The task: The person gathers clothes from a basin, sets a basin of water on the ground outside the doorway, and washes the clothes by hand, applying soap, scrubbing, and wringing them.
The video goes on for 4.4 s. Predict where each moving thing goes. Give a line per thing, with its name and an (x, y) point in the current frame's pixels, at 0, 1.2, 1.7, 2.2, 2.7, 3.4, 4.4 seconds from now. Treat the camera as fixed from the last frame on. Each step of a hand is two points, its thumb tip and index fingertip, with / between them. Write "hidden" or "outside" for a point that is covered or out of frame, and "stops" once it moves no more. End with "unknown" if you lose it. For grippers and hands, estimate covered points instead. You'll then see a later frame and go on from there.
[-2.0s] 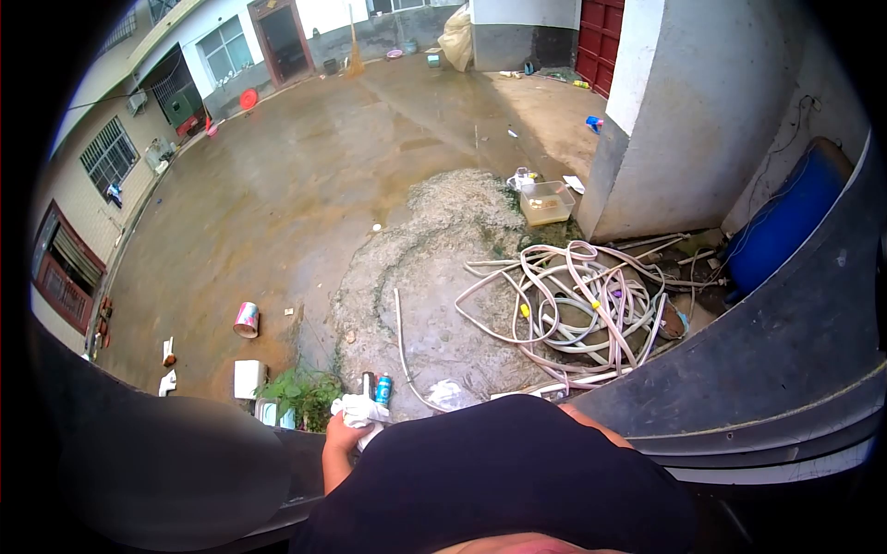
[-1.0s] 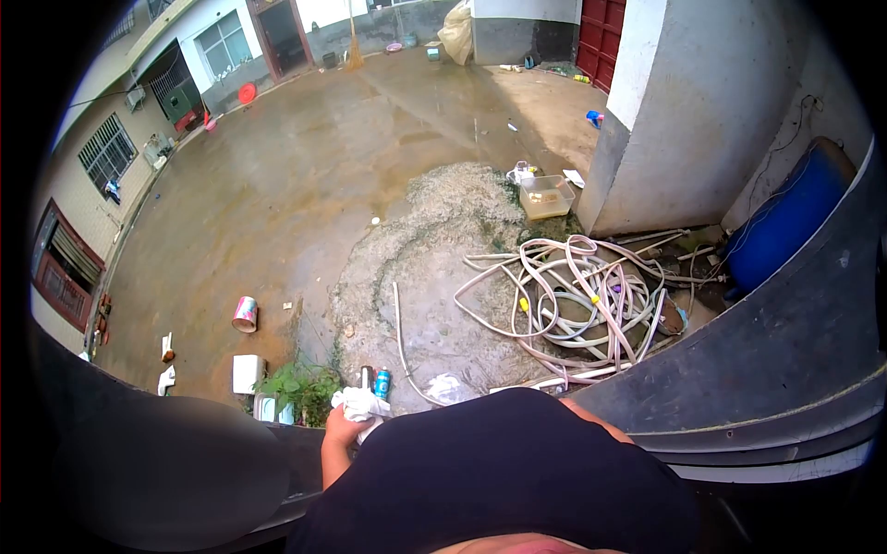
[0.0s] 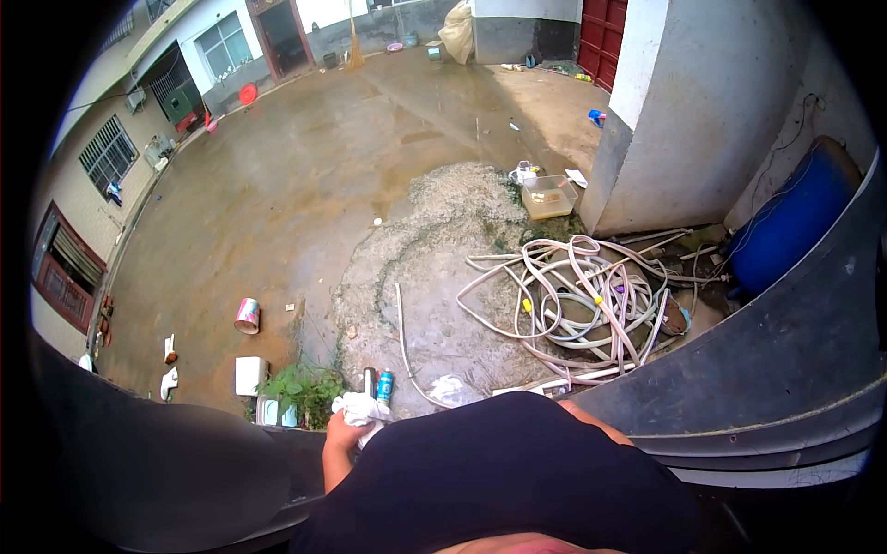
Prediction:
white crumpled garment: (363, 410) (364, 409) (363, 406) (383, 395) (399, 383) (402, 395) (383, 403)
left hand: (372, 425)/(357, 410) (373, 425)/(359, 410) (376, 422)/(363, 407) (394, 407)/(383, 394) (408, 396)/(396, 380) (411, 407)/(399, 392) (395, 416)/(380, 401)
right hand: (546, 411)/(551, 422) (546, 413)/(553, 420) (545, 414)/(551, 416) (562, 423)/(564, 423) (564, 415)/(567, 419) (575, 409)/(574, 410) (557, 403)/(560, 404)

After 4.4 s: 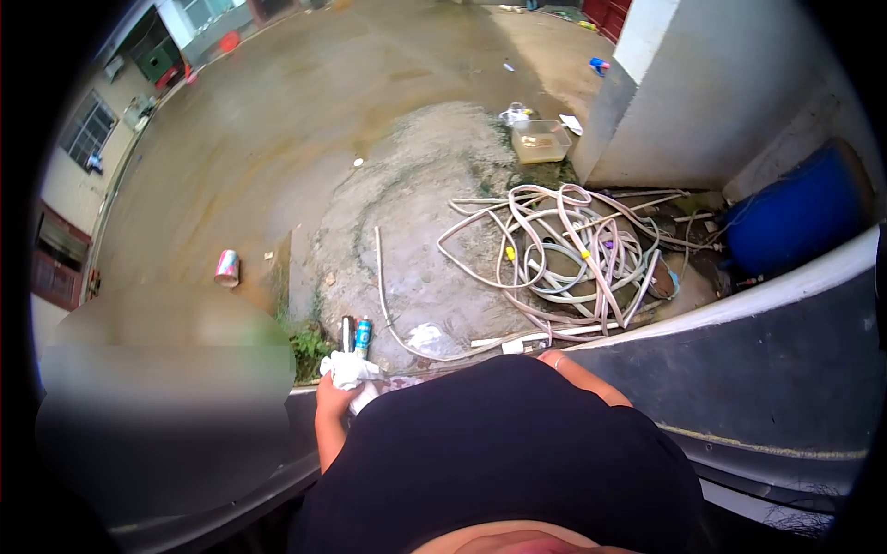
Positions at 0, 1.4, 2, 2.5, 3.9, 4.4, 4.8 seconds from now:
white crumpled garment: (351, 371) (316, 383) (329, 360) (380, 365) outside outside outside
left hand: (362, 385)/(348, 369) (326, 395)/(311, 379) (345, 371)/(319, 349) (394, 388)/(381, 367) outside outside outside
right hand: (534, 366)/(538, 366) (493, 364)/(499, 366) (438, 335)/(436, 337) (358, 327)/(339, 350) (335, 497)/(340, 498) (331, 503)/(335, 505) (318, 533)/(323, 532)

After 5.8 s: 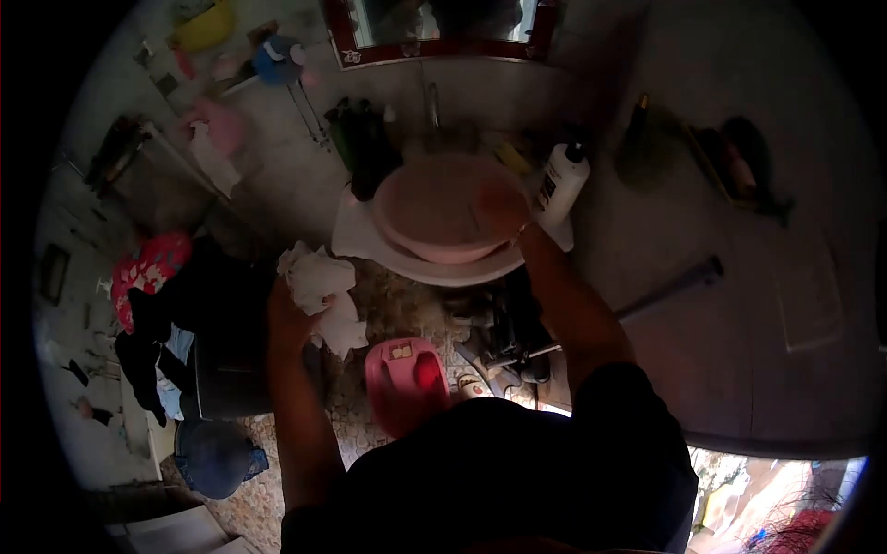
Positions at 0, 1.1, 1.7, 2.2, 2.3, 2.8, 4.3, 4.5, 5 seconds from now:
white crumpled garment: (323, 288) (391, 205) (387, 206) (390, 208) (394, 208) (374, 234) (506, 466) (524, 472) (570, 492)
round pale pink basin: (446, 206) (453, 215) (451, 213) (451, 213) (451, 212) (438, 229) (547, 466) (554, 480) (584, 499)
left hand: (326, 299)/(303, 261) (393, 204)/(376, 192) (387, 196)/(373, 194) (396, 206)/(374, 197) (397, 208)/(376, 198) (377, 233)/(356, 219) (506, 471)/(505, 448) (524, 480)/(528, 457) (571, 498)/(577, 477)
right hand: (477, 208)/(472, 196) (485, 167)/(501, 157) (500, 175)/(519, 171) (501, 174)/(515, 178) (501, 173)/(516, 177) (502, 188)/(519, 187) (598, 475)/(601, 476) (598, 494)/(600, 497) (612, 514)/(611, 518)

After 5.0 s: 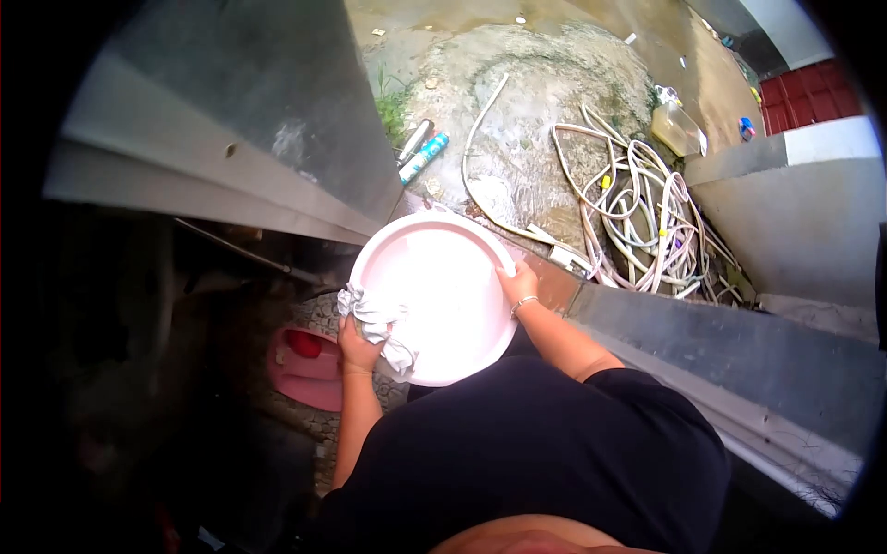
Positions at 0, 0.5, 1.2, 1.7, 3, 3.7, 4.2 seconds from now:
white crumpled garment: (378, 323) (440, 261) (437, 254) (432, 248) (434, 263) (460, 279) (390, 291)
round pale pink basin: (434, 298) (480, 239) (463, 244) (461, 243) (463, 252) stops
left hand: (389, 326)/(363, 305) (451, 262)/(430, 247) (441, 254)/(428, 243) (435, 251)/(422, 241) (441, 273)/(418, 255) (463, 288)/(447, 268) (394, 299)/(370, 288)
right hand: (498, 269)/(508, 271) (527, 217)/(535, 219) (498, 227)/(503, 231) (498, 228)/(503, 229) (529, 269)/(524, 262) (488, 295)/(481, 276) (487, 284)/(485, 274)

